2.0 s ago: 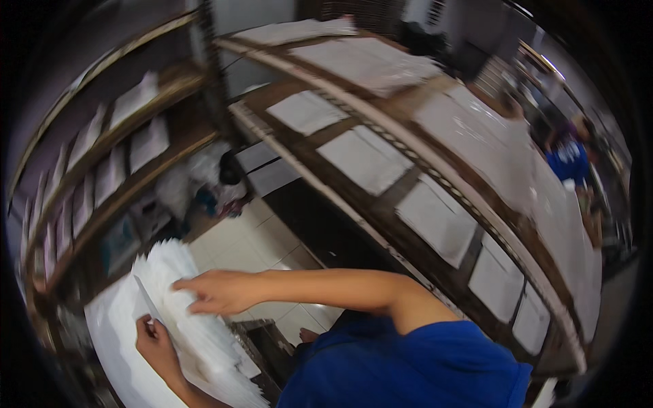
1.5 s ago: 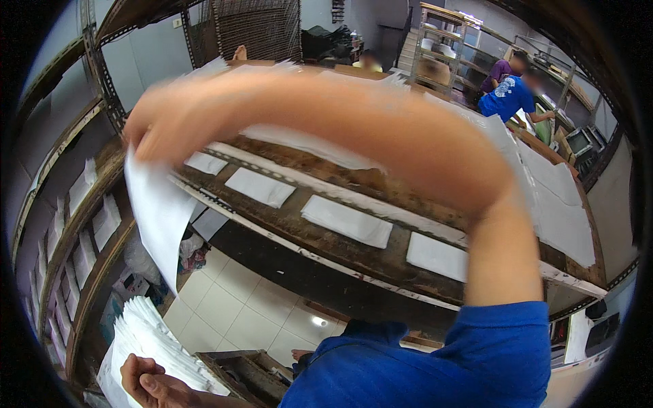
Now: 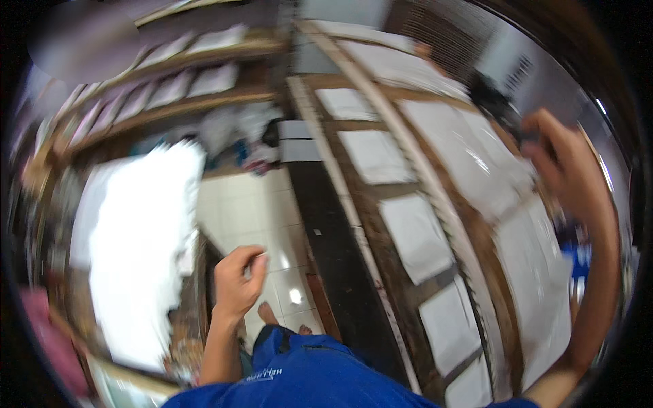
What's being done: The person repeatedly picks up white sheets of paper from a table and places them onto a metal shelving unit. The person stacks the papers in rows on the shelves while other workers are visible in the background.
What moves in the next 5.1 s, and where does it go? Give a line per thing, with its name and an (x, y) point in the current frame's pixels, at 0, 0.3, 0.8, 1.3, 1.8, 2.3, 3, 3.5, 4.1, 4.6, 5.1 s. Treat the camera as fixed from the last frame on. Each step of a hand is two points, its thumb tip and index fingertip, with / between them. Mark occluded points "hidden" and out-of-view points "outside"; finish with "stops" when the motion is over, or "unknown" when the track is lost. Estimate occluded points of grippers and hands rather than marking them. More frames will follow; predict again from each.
white printed sheet: hidden hidden hidden hidden hidden (85, 267) (119, 225) (193, 172) (529, 198) (529, 279) (523, 270)
left hand: (262, 258)/(260, 252) (210, 257)/(205, 251) (163, 265)/(158, 263) (148, 259)/(146, 259) (115, 261)/(109, 258) (97, 258)/(95, 260) (118, 239)/(114, 238) (199, 198)/(202, 194) (261, 203)/(263, 200) (280, 218)/(280, 217) (262, 219)/(262, 216)
right hand: (531, 152)/(531, 134) (233, 189)/(218, 170) (217, 175)/(218, 179) (316, 272)/(320, 272) (275, 247)/(279, 249) (299, 268)/(303, 265) (304, 267)/(307, 271) (202, 183)/(203, 180) (593, 249)/(596, 237) (559, 326)/(560, 321) (551, 316)/(546, 312)

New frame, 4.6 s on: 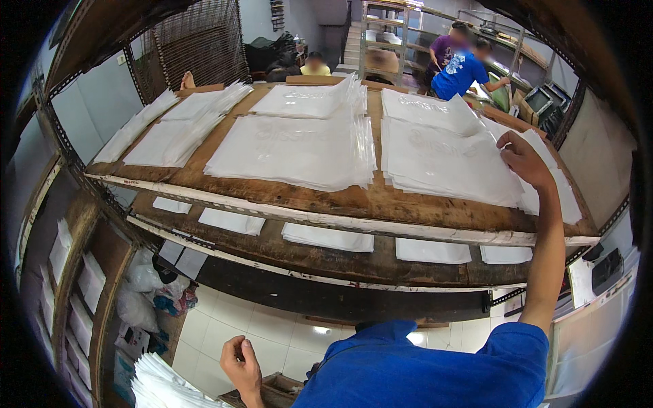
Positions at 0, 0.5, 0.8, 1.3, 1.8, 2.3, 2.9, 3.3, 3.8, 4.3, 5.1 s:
white printed sheet: hidden hidden hidden hidden hidden outside outside (152, 353) (474, 78) (506, 144) hidden
left hand: (245, 342)/(244, 340) (238, 357)/(236, 354) (234, 382)/(228, 379) outside outside outside outside outside (288, 349)/(277, 345) (323, 324)/(317, 323) (298, 372)/(293, 371)
right hand: (506, 153)/(502, 148) (504, 193)/(494, 192) (272, 292)/(272, 295) (297, 335)/(298, 331) (280, 323)/(283, 320) (324, 310)/(327, 306) (171, 405)/(155, 395) (143, 352)/(140, 344) (539, 81)/(533, 69) (542, 145)/(543, 143) (341, 140)/(313, 117)

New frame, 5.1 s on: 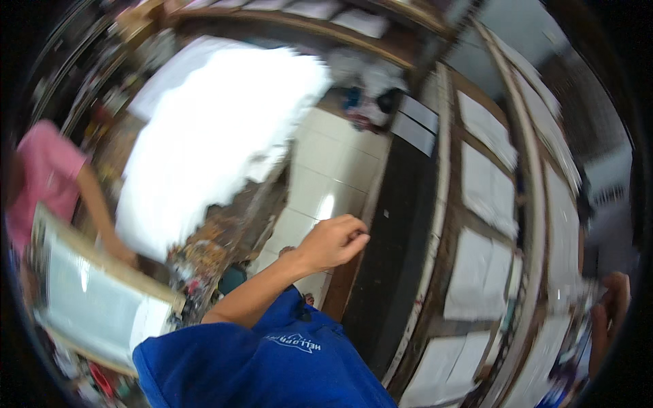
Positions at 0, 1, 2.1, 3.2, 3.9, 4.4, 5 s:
white printed sheet: hidden (175, 120) (379, 65) outside outside stops
left hand: (365, 239)/(362, 234) (192, 97)/(187, 99) (363, 96)/(370, 93) (435, 283)/(433, 280) (411, 258)/(410, 256) (341, 195)/(340, 186) (263, 157)/(260, 151)
right hand: (601, 282)/(608, 261) (368, 207)/(369, 211) (389, 76)/(382, 75) unknown

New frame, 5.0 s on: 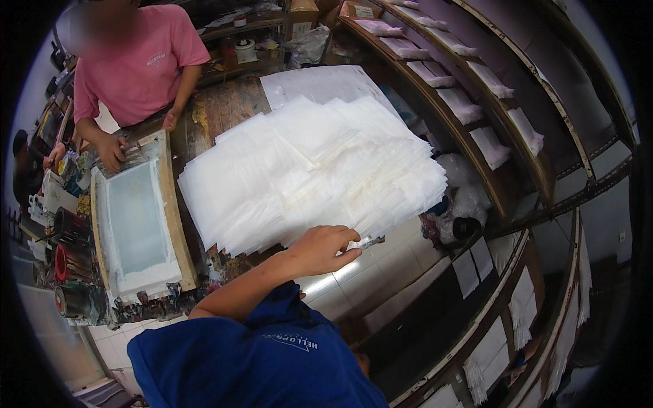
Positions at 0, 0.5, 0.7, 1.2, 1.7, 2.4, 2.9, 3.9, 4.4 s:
white printed sheet: hidden hidden hidden (209, 155) (306, 114) hidden hidden outside outside
left hand: (358, 253)/(356, 242) (360, 240)/(357, 231) (353, 236)/(352, 226) (332, 184)/(331, 173) (321, 115)/(313, 113) (315, 109)/(312, 100) (324, 100)/(322, 95) outside (281, 386)/(283, 382)
right hand: (354, 353)/(351, 357) (352, 339)/(352, 338) (357, 337)/(357, 337) (356, 338)/(356, 339) (356, 343)/(356, 345) (349, 341)/(348, 341) (351, 348)/(351, 347) outside unknown

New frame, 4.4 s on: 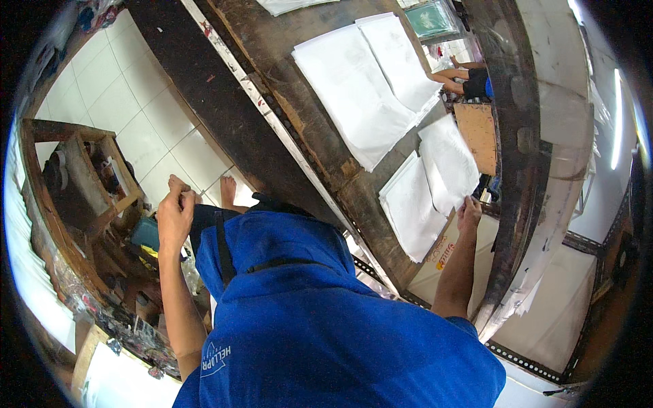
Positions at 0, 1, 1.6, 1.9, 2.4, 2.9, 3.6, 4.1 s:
left hand: (189, 192)/(187, 188) (167, 178)/(163, 174) (32, 206)/(34, 201) (24, 210)/(25, 205) unknown
right hand: (469, 195)/(469, 195) (440, 134)/(439, 126) (115, 126)/(115, 124) (120, 119)/(123, 119) (169, 95)/(175, 94) (113, 66)/(119, 66) (142, 64)/(149, 65) (179, 71)/(186, 75)

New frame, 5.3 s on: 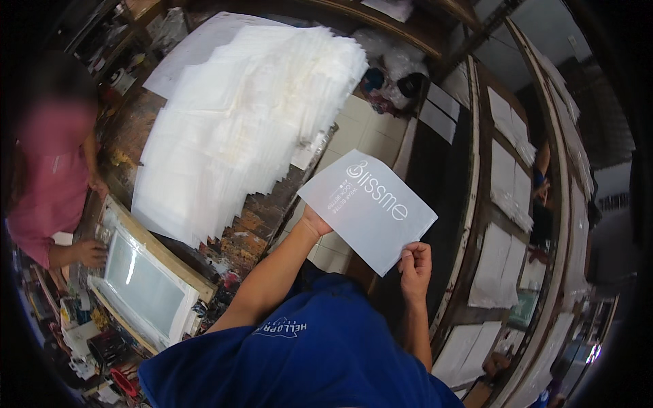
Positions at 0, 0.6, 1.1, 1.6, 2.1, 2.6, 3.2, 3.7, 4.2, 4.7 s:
white printed sheet: (367, 210) (377, 259) (462, 402) outside (454, 372) stops
white printed sheet: hidden hidden hidden hidden hidden hidden (227, 81) (276, 63) (414, 236) (488, 329)
left hand: (333, 179)/(357, 174) (375, 239)/(390, 237) (350, 268)/(360, 274) (348, 267)/(354, 272) (344, 269)/(349, 272) (321, 196)/(321, 188) (226, 81)/(221, 82) (268, 94)/(262, 98) (399, 284)/(403, 276) (382, 306)/(388, 294)
right hand: (406, 251)/(407, 249) (421, 320)/(424, 319) outside outside outside (432, 304)/(432, 299) (403, 272)/(402, 270) (381, 219)/(383, 211) (412, 259)/(410, 255) (486, 366)/(488, 366)

